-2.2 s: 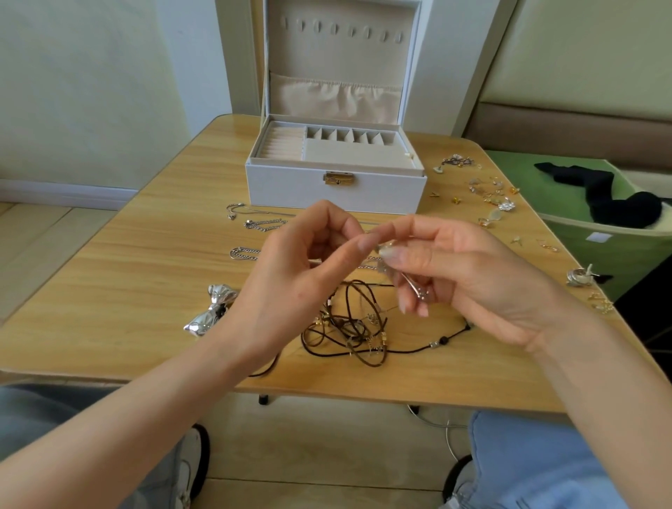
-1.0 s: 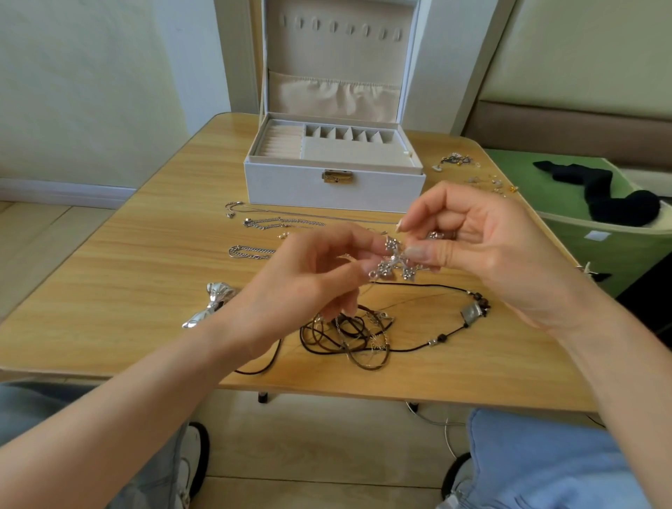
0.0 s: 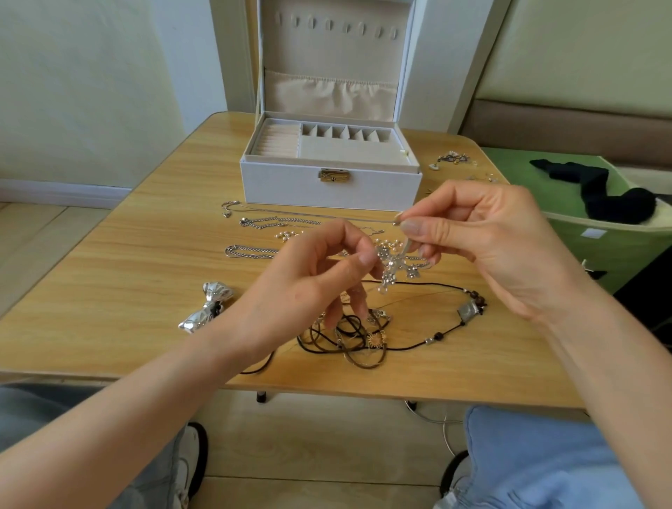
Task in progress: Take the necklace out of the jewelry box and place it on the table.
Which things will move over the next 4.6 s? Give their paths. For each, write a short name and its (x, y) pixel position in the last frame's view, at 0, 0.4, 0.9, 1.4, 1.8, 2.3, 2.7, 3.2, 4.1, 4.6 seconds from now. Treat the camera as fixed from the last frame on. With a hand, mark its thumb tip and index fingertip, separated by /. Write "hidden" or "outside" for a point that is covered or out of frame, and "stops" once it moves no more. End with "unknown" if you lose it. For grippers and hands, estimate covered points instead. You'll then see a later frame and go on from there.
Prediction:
silver cross pendant necklace: (395, 261) (390, 284) (413, 226) (422, 233) (415, 240) (392, 282) (382, 279) (379, 254) (386, 246) (387, 248)
left hand: (388, 254)/(376, 266) (388, 254)/(367, 262) (370, 256)/(362, 265) (369, 262)/(354, 269) (371, 265)/(354, 271) (374, 249)/(363, 254) (366, 241)/(357, 247) (347, 227)/(338, 244) (381, 293)/(369, 283) (376, 253)/(383, 267)
right hand: (408, 235)/(402, 221) (383, 251)/(390, 244) (442, 200)/(431, 187) (436, 199)/(427, 185) (430, 201)/(423, 177) (378, 250)/(366, 236) (367, 271)/(343, 240) (392, 286)/(371, 245) (400, 242)/(375, 229) (396, 248)/(389, 237)

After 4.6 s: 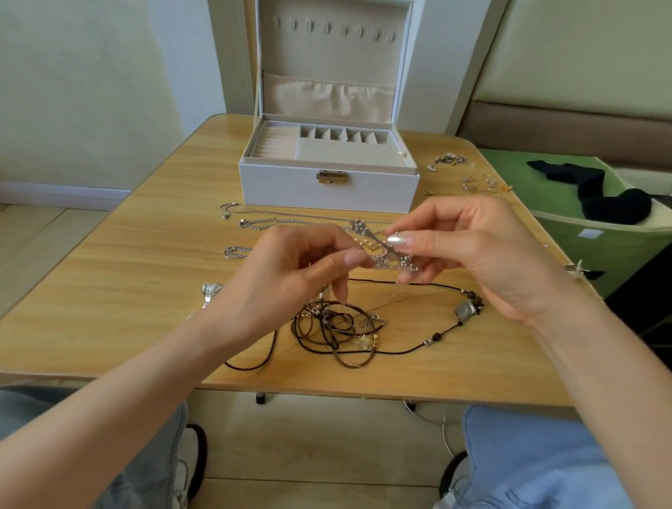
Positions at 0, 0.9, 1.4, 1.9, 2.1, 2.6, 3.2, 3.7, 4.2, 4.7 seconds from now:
silver cross pendant necklace: (384, 249) (480, 178) (461, 218) (400, 297) hidden hidden hidden hidden hidden hidden
tangled bunch of black cord necklaces: (335, 327) (341, 332) (330, 329) (327, 329) (328, 329) (328, 332) (321, 330) stops
left hand: (373, 253)/(381, 267) (345, 335)/(343, 288) (338, 348)/(325, 302) (337, 293)/(336, 300) (334, 294)/(338, 293) (335, 304)/(338, 282) (332, 286)/(336, 273) (335, 280)/(334, 268) (338, 280)/(336, 268) (335, 275)/(334, 273)
right hand: (393, 248)/(386, 238) (486, 179)/(490, 177) (450, 226)/(449, 206) (397, 301)/(397, 293) (364, 288)/(367, 285) (324, 315)/(338, 304) (340, 291)/(348, 289) (344, 281)/(351, 283) (353, 281)/(355, 285) (349, 280)/(349, 287)

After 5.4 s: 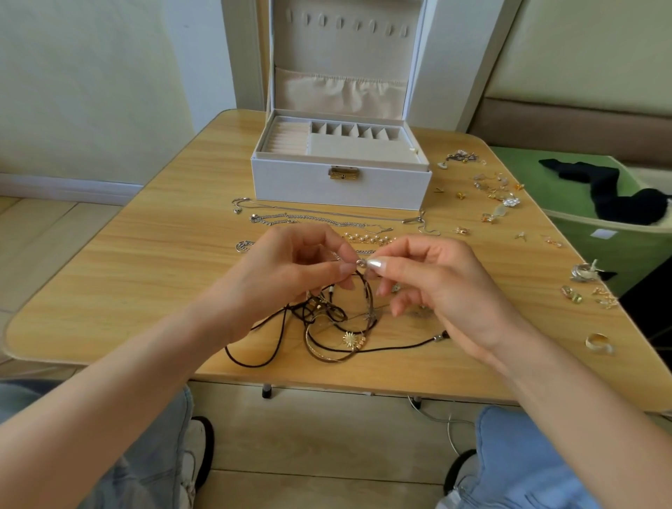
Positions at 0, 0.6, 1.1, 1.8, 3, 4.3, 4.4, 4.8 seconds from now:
silver cross pendant necklace: hidden hidden hidden hidden (411, 297) (506, 134) (516, 133) (566, 115)
tangled bunch of black cord necklaces: (331, 315) (335, 312) (335, 315) (333, 315) (332, 322) (337, 309) (333, 310) (332, 298)
left hand: (356, 269)/(360, 266) (355, 273)/(354, 285) (362, 282)/(354, 292) (358, 276)/(358, 282) (351, 252)/(345, 257) (370, 233)/(385, 244) (361, 230)/(368, 245) (354, 259)/(359, 273)
right hand: (369, 267)/(367, 270) (366, 273)/(367, 268) (363, 280)/(368, 276) (365, 276)/(372, 274) (407, 302)/(416, 292) (497, 135)/(483, 140) (507, 132)/(495, 139) (558, 113)/(538, 113)

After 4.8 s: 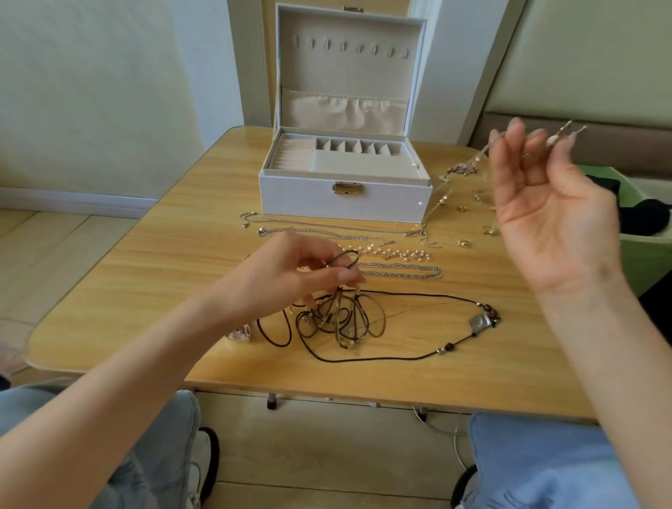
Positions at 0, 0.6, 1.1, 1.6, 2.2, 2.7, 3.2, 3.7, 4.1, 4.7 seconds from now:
silver cross pendant necklace: (556, 136) (466, 166) (469, 118) (554, 85) (544, 85) (475, 143) (434, 180) (411, 276) (432, 327) (433, 328)
tangled bunch of black cord necklaces: (336, 310) (330, 315) (337, 319) (333, 303) (337, 312) (336, 307) (333, 307) (325, 317) stops
left hand: (357, 273)/(362, 285) (336, 210)/(365, 257) (379, 249)/(388, 221) (358, 226)/(379, 244) (393, 264)/(391, 241) (374, 187)/(395, 202) (335, 129)/(377, 145) (354, 228)/(363, 243) (368, 254)/(367, 269) (358, 249)/(354, 254)
right hand: (549, 134)/(529, 135) (463, 170)/(454, 171) (454, 123)/(435, 123) (526, 89)/(511, 81) (510, 95)/(500, 89) (470, 142)/(459, 155) (428, 181)/(424, 191) (393, 276)/(401, 283) (363, 278)/(351, 229) (375, 256)/(377, 262)

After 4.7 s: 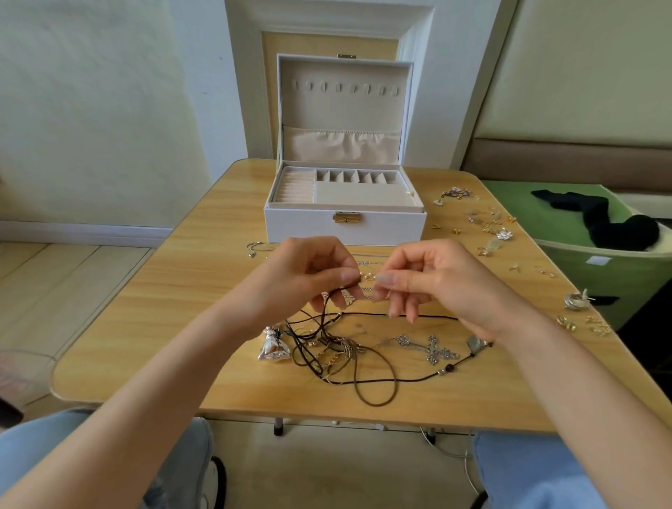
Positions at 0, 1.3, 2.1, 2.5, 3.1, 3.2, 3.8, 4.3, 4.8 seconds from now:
tangled bunch of black cord necklaces: (329, 344) (328, 342) (352, 314) (359, 304) (360, 315) (355, 317) (341, 324) (335, 321) (335, 318)
left hand: (358, 277)/(355, 282) (364, 265)/(362, 270) (322, 258)/(321, 282) (310, 269)/(280, 287) (330, 276)/(330, 254) (354, 291)/(353, 251) (359, 294)/(348, 287) (344, 264)/(341, 270) (342, 267)/(337, 272)
right hand: (374, 283)/(376, 289) (378, 259)/(380, 262) (405, 234)/(413, 241) (430, 224)/(432, 226) (394, 251)/(394, 255) (378, 254)/(379, 257) (392, 230)/(394, 234) (360, 271)/(357, 269) (356, 285)/(354, 289)

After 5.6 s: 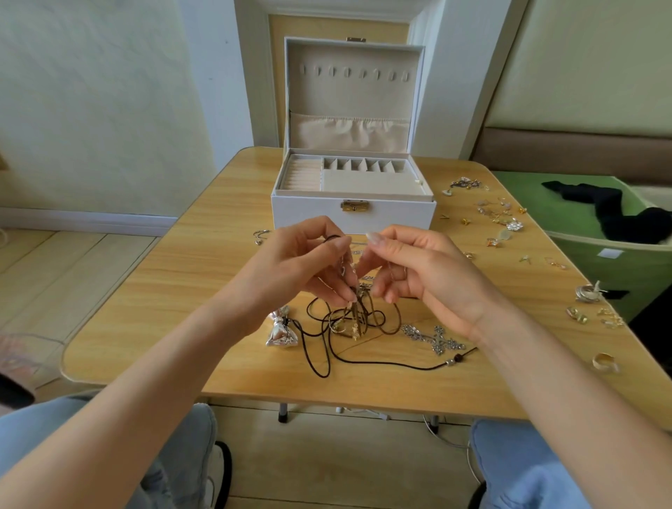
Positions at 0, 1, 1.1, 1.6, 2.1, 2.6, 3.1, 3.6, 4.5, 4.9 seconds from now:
tangled bunch of black cord necklaces: (351, 313) (347, 312) (345, 316) (346, 320) (339, 323) (319, 322) stops
left hand: (352, 243)/(351, 263) (338, 225)/(331, 249) (342, 229)/(338, 252) (326, 230)/(331, 256) (288, 251)/(298, 278) (282, 279)/(263, 277) (388, 258)/(394, 256) (339, 243)/(355, 226) (328, 230)/(341, 228) (355, 257)/(361, 249)
right hand: (365, 243)/(363, 262) (366, 236)/(365, 262) (371, 233)/(367, 257) (422, 216)/(416, 235) (463, 221)/(470, 243) (409, 256)/(403, 281) (416, 241)/(410, 266) (414, 287)/(412, 283) (357, 299)/(367, 295) (387, 253)/(396, 248)

